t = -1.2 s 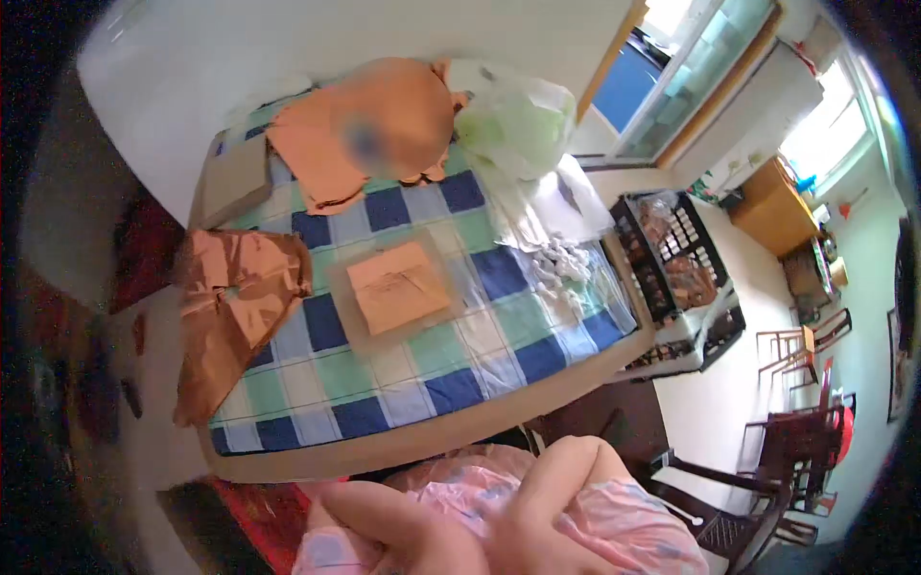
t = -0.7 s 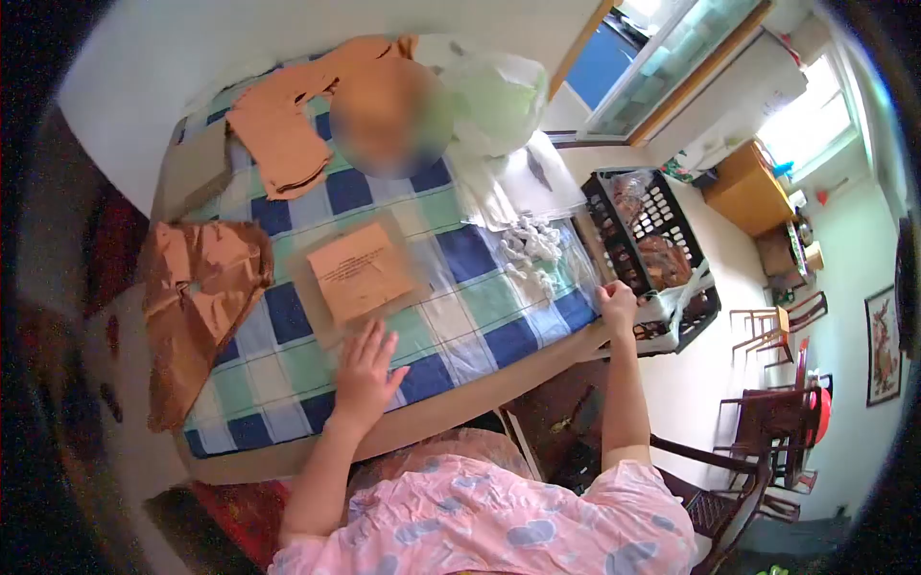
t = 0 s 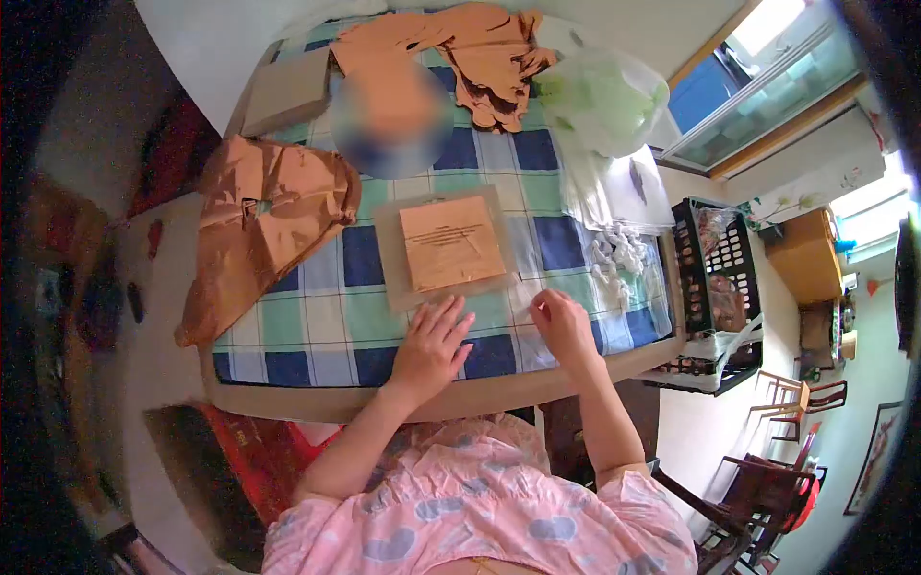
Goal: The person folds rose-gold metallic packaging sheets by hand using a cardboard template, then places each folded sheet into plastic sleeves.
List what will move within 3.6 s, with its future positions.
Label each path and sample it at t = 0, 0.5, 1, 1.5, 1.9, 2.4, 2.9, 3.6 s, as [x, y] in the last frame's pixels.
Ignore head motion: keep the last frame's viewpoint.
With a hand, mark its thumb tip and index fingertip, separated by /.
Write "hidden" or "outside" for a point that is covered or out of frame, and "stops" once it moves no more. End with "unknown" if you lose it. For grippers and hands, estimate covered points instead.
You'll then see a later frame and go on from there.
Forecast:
clear plastic sleeve with folded rose-gold sheet: [452, 244] [452, 244] [452, 244] [447, 257] [452, 259] [462, 255] [460, 259] [459, 263]
thin adhesive backing strip: hidden hidden hidden [502, 284] [430, 282] [318, 280] hidden hidden
left hand: [467, 348]/[470, 317] [464, 348]/[470, 326] [462, 347]/[469, 325] [503, 325]/[505, 315] [518, 322]/[513, 320] [248, 280]/[262, 264] [154, 278]/[151, 283] [418, 338]/[418, 316]
right hand: [532, 309]/[534, 307] [529, 291]/[535, 284] [533, 300]/[526, 292] [521, 297]/[520, 305] [524, 301]/[524, 308] [536, 302]/[535, 304] [524, 324]/[520, 308] [527, 307]/[526, 300]

